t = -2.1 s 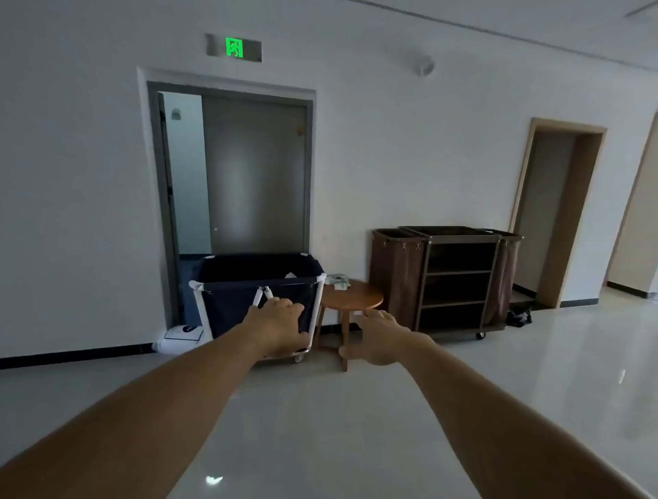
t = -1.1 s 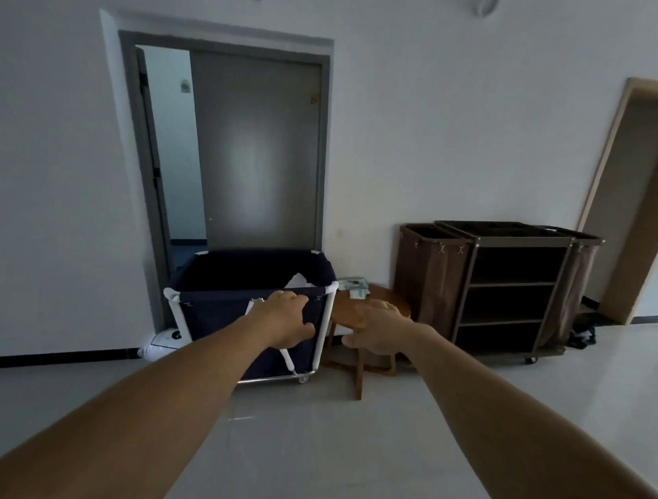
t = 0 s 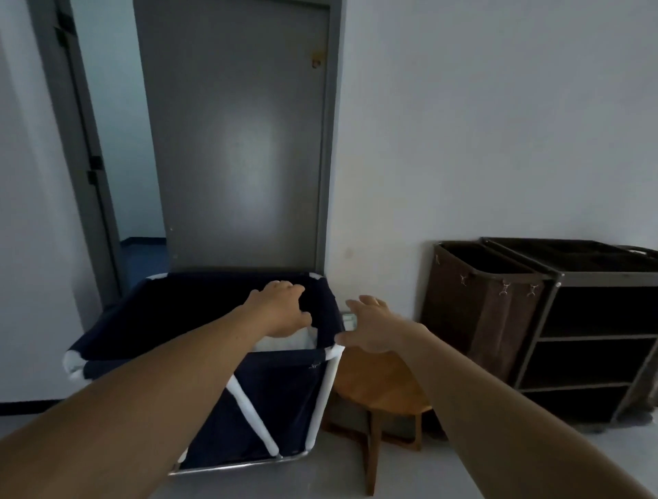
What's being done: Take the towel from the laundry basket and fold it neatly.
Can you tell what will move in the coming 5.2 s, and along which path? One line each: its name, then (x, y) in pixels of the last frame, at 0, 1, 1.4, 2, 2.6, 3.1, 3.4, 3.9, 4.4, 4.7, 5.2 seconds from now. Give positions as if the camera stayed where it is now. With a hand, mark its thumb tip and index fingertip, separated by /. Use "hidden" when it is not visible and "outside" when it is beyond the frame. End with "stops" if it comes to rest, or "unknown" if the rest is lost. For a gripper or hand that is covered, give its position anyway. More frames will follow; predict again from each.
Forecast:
white towel: hidden (284, 354) (284, 354) (284, 354) (280, 350) (294, 287) (310, 255) (350, 235) (389, 260) (404, 283) (413, 283)
left hand: (309, 316)/(301, 286) (290, 266)/(286, 255) (286, 270)/(280, 263) (270, 320)/(265, 316) (276, 326)/(272, 319) (293, 290)/(291, 276) (307, 252)/(303, 244) (350, 205)/(347, 202) (392, 240)/(386, 240) (402, 261)/(393, 259) (400, 256)/(400, 260)
right hand: (337, 336)/(346, 300) (300, 270)/(308, 255) (293, 275)/(296, 263) (276, 332)/(278, 320) (285, 345)/(283, 346) (300, 280)/(299, 275) (311, 241)/(313, 234) (351, 216)/(354, 211) (397, 248)/(395, 244) (411, 272)/(409, 269) (401, 272)/(402, 259)

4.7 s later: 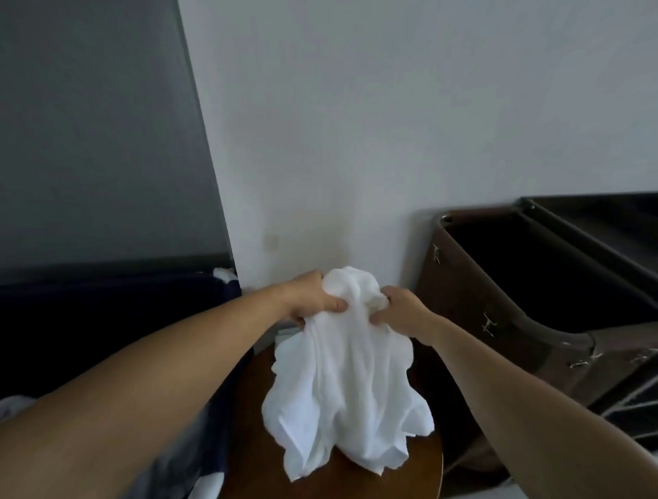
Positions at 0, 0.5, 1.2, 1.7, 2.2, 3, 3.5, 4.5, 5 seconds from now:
white towel: (347, 376) (363, 397) (348, 392) (374, 382) (394, 376) (395, 367) (386, 370) (383, 378) (372, 342)
left hand: (350, 306)/(333, 289) (345, 292)/(346, 297) (337, 286)/(328, 293) (345, 243)/(332, 262) (355, 300)/(346, 304) (354, 296)/(347, 293) (366, 259)/(351, 240) (391, 286)/(385, 238) (381, 161)/(380, 172)
right hand: (373, 320)/(370, 309) (338, 352)/(354, 292) (376, 258)/(371, 259) (407, 230)/(405, 233) (413, 197)/(410, 197) (429, 215)/(426, 232) (390, 227)/(401, 250) (400, 250)/(397, 257) (375, 272)/(380, 257)

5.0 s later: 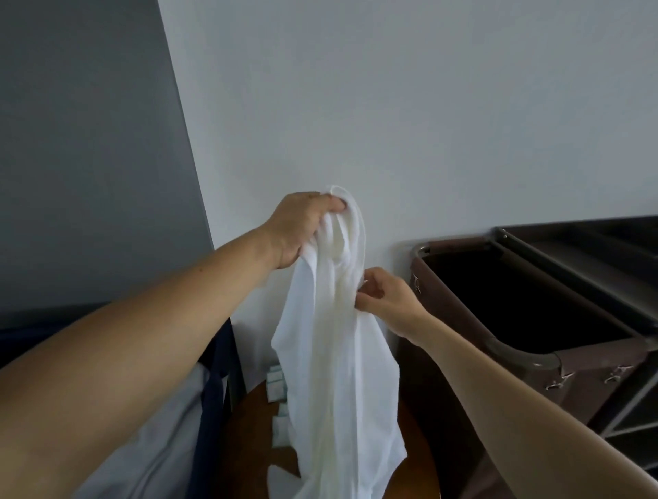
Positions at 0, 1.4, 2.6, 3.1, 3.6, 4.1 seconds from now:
white towel: (337, 365) (350, 378) (345, 377) (358, 380) (364, 392) (353, 385)
left hand: (342, 204)/(343, 213) (327, 248)/(319, 234) (332, 233)/(325, 243) (349, 255)/(334, 269) (366, 287)/(364, 283) (357, 286)/(354, 252)
right hand: (346, 302)/(352, 288) (371, 313)/(375, 307) (374, 309)/(373, 304) (369, 292)/(382, 292) (362, 270)/(385, 280) (375, 274)/(405, 281)

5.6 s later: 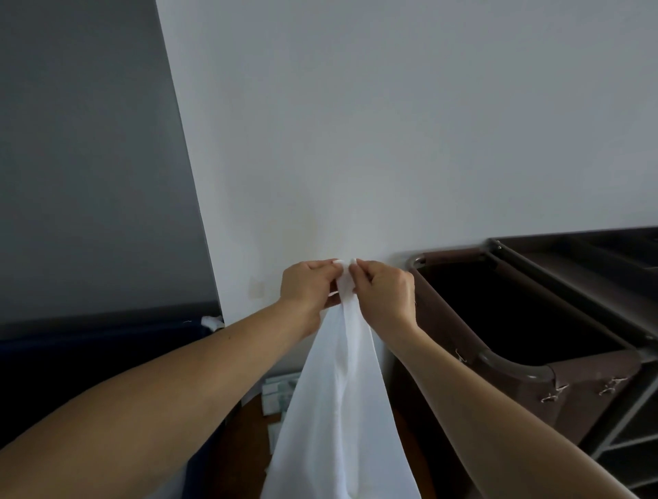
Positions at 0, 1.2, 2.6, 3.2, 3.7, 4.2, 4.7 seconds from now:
white towel: (342, 406) (327, 339) (322, 367) (317, 372) (305, 358) (302, 356) (307, 354)
left hand: (340, 268)/(344, 265) (280, 164)/(288, 161) (322, 208)/(330, 200) (314, 206)/(325, 196) (288, 169)/(294, 161) (296, 165)/(305, 157) (264, 172)/(273, 168)
right hand: (356, 260)/(353, 279) (338, 212)/(348, 214) (334, 247)/(344, 241) (320, 253)/(336, 259) (329, 283)/(341, 301) (308, 278)/(302, 268) (334, 281)/(332, 277)

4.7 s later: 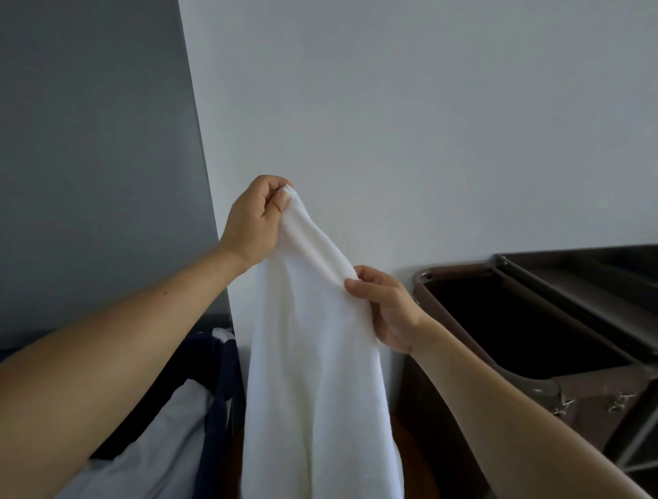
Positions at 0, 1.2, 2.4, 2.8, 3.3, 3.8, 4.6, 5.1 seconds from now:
white towel: (317, 360) (301, 372) (289, 364) (286, 359) (287, 361) (292, 367) (284, 361) (295, 359)
left hand: (280, 191)/(288, 188) (283, 207)/(293, 200) (268, 193)/(278, 189) (259, 176)/(267, 170) (269, 177)/(280, 170) (282, 193)/(295, 186) (219, 182)/(226, 178) (184, 186)/(185, 184)
right hand: (342, 291)/(340, 287) (316, 289)/(311, 292) (336, 304)/(338, 301) (335, 298)/(316, 294) (324, 324)/(292, 310) (323, 310)/(306, 304) (346, 335)/(353, 344) (369, 299)/(381, 308)

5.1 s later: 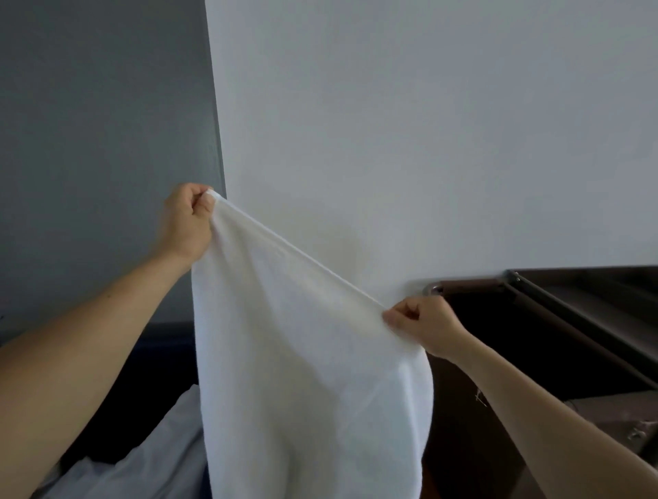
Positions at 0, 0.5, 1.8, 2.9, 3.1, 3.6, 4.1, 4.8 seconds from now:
white towel: (308, 370) (319, 388) (345, 384) (324, 393) (327, 398) (314, 396) (291, 402) (322, 380)
left hand: (206, 195)/(206, 192) (250, 241)/(268, 225) (294, 245)/(288, 266) (335, 256)/(327, 270) (329, 251)/(319, 267) (300, 236)/(287, 256) (290, 251)/(277, 266) (308, 215)/(293, 237)
right hand: (384, 312)/(395, 322) (375, 287)/(374, 285) (454, 330)/(453, 335) (344, 303)/(345, 293) (344, 331)/(344, 311) (359, 460)/(376, 459) (398, 416)/(396, 399) (362, 408)/(369, 408)

